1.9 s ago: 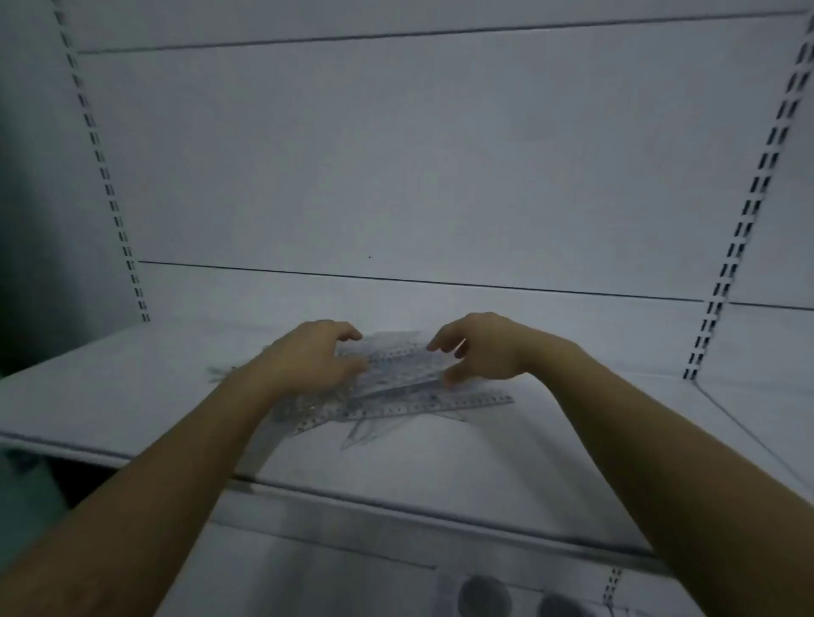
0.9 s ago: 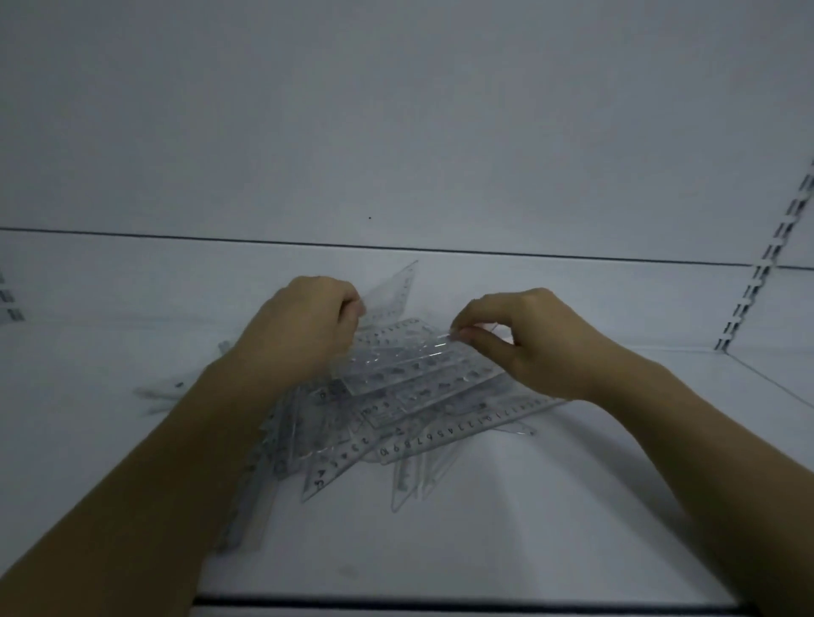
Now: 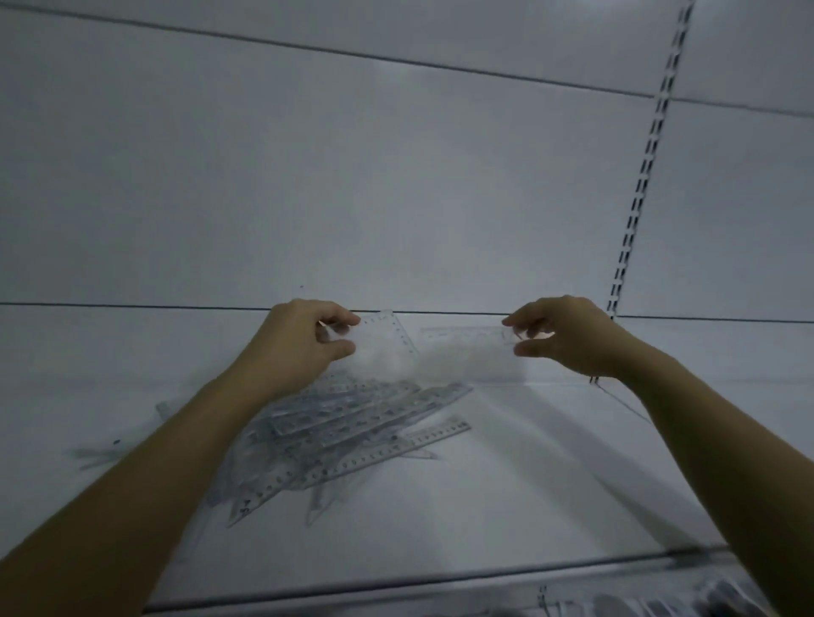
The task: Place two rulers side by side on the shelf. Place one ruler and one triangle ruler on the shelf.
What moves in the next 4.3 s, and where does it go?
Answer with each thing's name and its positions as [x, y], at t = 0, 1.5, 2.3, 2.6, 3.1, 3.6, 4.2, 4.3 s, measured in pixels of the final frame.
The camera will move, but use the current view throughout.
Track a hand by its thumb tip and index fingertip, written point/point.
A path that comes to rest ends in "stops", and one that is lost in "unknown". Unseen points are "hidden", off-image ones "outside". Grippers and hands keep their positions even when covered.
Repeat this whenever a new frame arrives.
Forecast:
clear triangle ruler: [375, 341] [675, 389] [704, 397] [711, 396] [712, 396] [703, 396] stops
clear straight ruler: [468, 337] [813, 402] outside outside outside outside hidden hidden
left hand: [356, 342]/[359, 320] [696, 380]/[689, 372] [768, 397]/[744, 392] [776, 394]/[743, 390] [782, 395]/[743, 391] [774, 395]/[750, 379] [632, 391]/[579, 353] [569, 418]/[514, 376]
right hand: [513, 351]/[503, 323] outside outside/[792, 389] outside/[789, 384] outside/[792, 374] outside/[795, 364] [678, 394]/[624, 319] [620, 413]/[566, 332]

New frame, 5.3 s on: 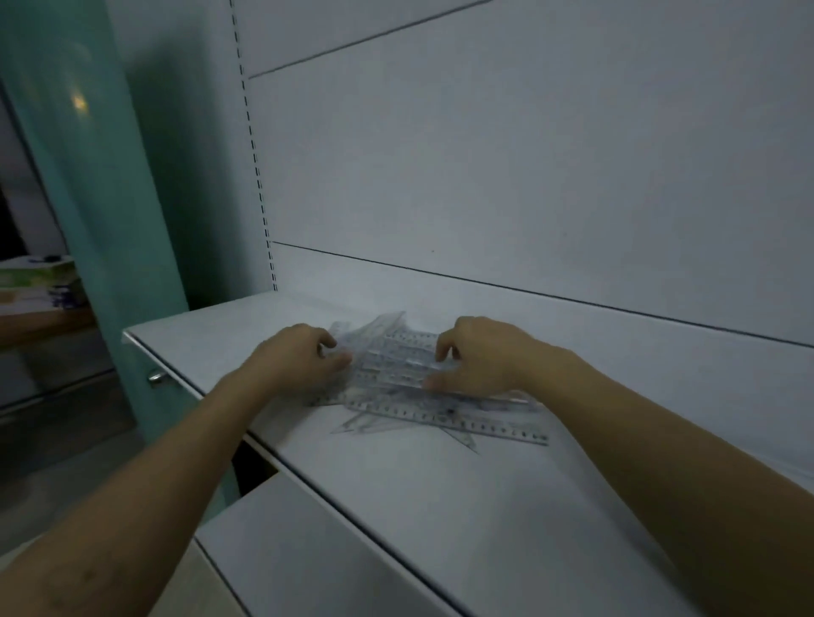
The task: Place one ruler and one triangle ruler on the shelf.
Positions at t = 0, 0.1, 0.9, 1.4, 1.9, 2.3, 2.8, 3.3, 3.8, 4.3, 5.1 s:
clear straight ruler: hidden hidden [341, 297] [477, 304] outside hidden hidden hidden hidden hidden hidden
clear straight ruler: hidden hidden [408, 286] [581, 348] outside hidden hidden hidden hidden hidden hidden
left hand: [351, 353]/[333, 344] [347, 353]/[335, 347] [303, 306]/[320, 306] [471, 321]/[470, 329] outside unknown
right hand: [421, 381]/[437, 353] [421, 388]/[431, 358] [434, 285]/[433, 299] [615, 365]/[608, 369] outside unknown

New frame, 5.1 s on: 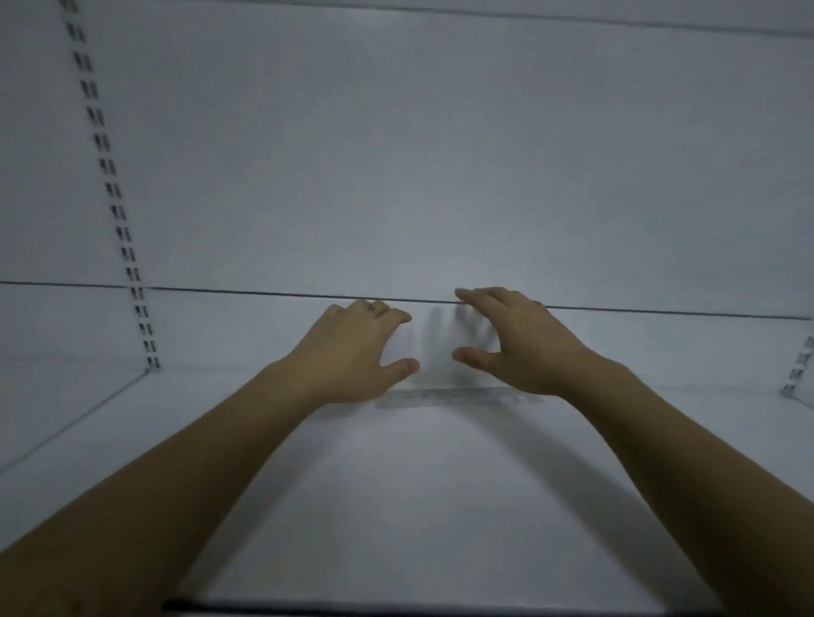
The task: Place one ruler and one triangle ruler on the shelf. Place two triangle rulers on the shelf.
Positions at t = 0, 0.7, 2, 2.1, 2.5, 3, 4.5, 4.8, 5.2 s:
left hand: [421, 354]/[412, 304] outside outside outside outside outside outside outside outside
right hand: [451, 348]/[455, 284] outside outside outside outside outside outside outside outside

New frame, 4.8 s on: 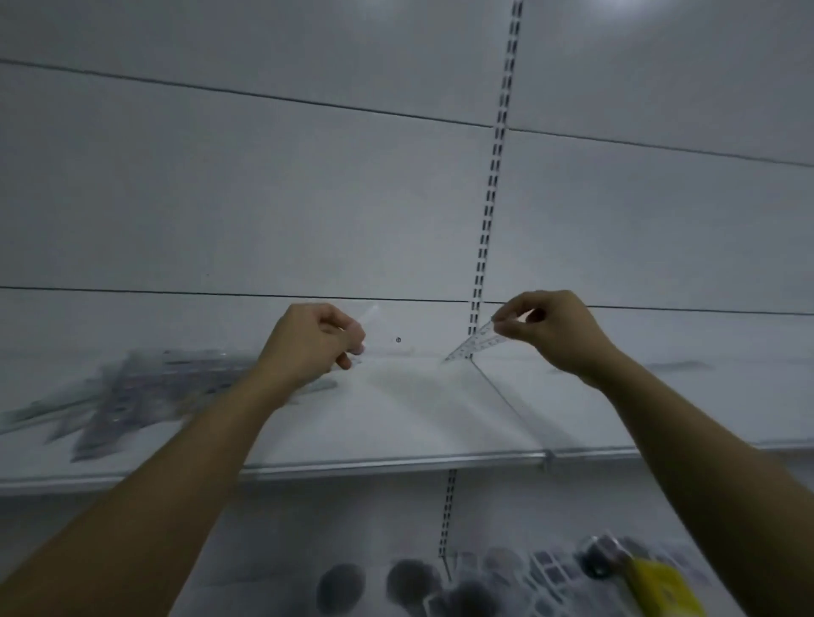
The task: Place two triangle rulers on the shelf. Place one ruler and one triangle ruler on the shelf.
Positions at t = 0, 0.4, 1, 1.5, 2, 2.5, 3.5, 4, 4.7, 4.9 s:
clear triangle ruler with a dot: [375, 333] [554, 360] [544, 361] [510, 369] stops
clear triangle ruler with black numbers: [481, 340] [694, 359] [660, 362] [573, 358] [592, 338] [586, 340] [584, 369] [582, 366] hidden hidden
left hand: [361, 328]/[356, 337] [536, 355]/[530, 359] [531, 363]/[522, 361] [496, 368]/[490, 367] [552, 323]/[538, 337] [560, 342]/[571, 343] [559, 364]/[557, 357] [554, 363]/[558, 364] [434, 343]/[410, 322] [339, 374]/[301, 354]
right hand: [493, 325]/[494, 323] [700, 331]/[695, 327] [665, 348]/[642, 340] [571, 361]/[568, 347] [589, 331]/[585, 323] [595, 324]/[590, 322] [583, 353]/[599, 366] [592, 369]/[583, 363] [480, 336]/[463, 297] [371, 364]/[354, 321]

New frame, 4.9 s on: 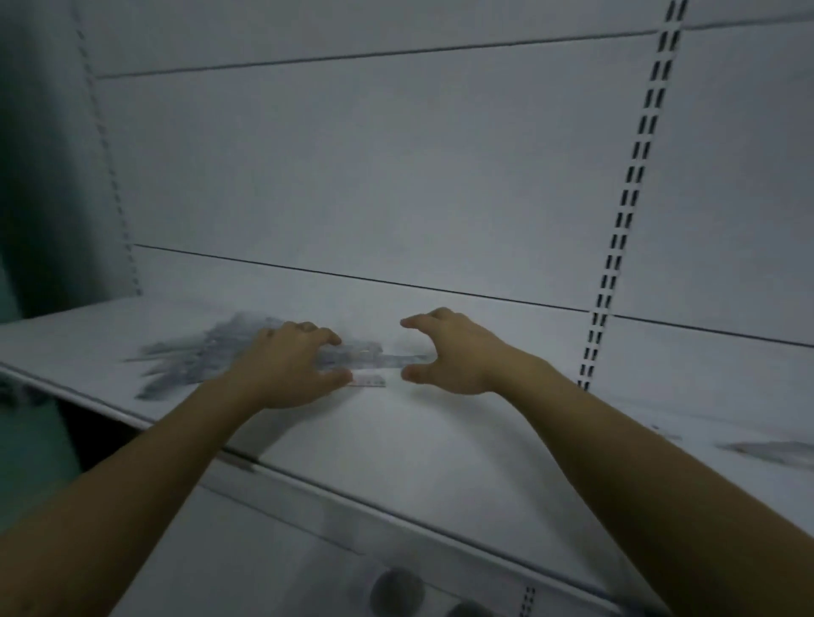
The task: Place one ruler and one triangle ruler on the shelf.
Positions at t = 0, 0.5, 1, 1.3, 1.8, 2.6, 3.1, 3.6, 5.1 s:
clear straight ruler: hidden hidden [217, 331] [213, 329] [203, 325] [235, 306] [460, 324] outside outside
clear straight ruler: hidden hidden [271, 353] [276, 351] [276, 317] [326, 287] [602, 355] outside outside
left hand: [358, 374]/[341, 342] [225, 362]/[225, 334] [203, 357]/[205, 335] [182, 347]/[195, 340] [162, 324]/[167, 334] [207, 303]/[214, 310] [426, 308]/[434, 316] [740, 351]/[741, 359] outside
right hand: [400, 370]/[400, 315] [271, 367]/[290, 338] [292, 361]/[301, 350] [300, 361]/[305, 348] [327, 330]/[325, 332] [373, 302]/[377, 288] [670, 393]/[662, 355] outside outside

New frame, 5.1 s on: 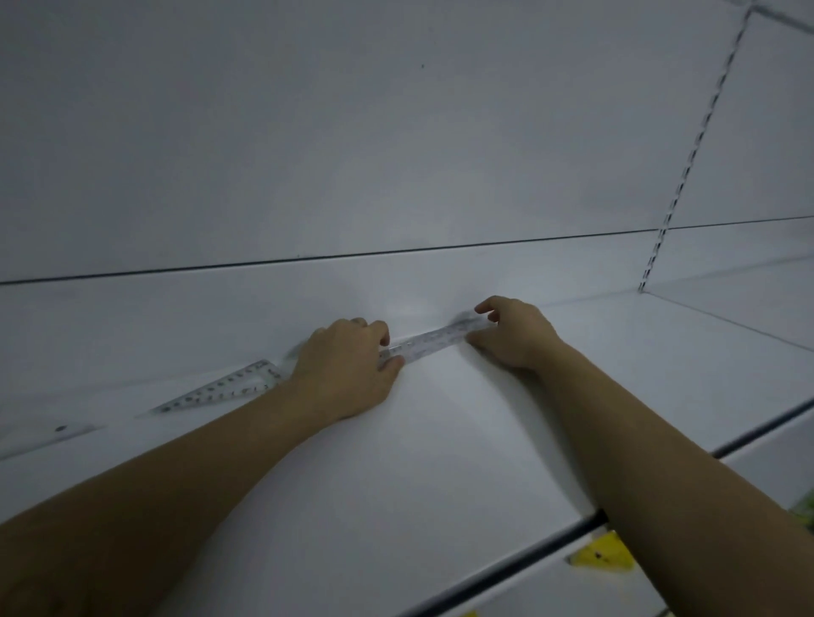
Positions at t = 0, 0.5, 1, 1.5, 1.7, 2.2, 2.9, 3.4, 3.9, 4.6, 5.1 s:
clear straight ruler: [430, 342] [428, 343] [382, 361] [382, 361] hidden hidden hidden hidden hidden hidden hidden
clear straight ruler: [435, 340] [430, 342] [382, 361] [382, 361] hidden hidden hidden hidden hidden hidden hidden
left hand: [404, 349]/[385, 338] [393, 353]/[386, 341] [318, 326]/[297, 275] outside unknown
right hand: [469, 331]/[478, 307] [475, 314]/[480, 317] [358, 314]/[366, 259] outside outside unknown

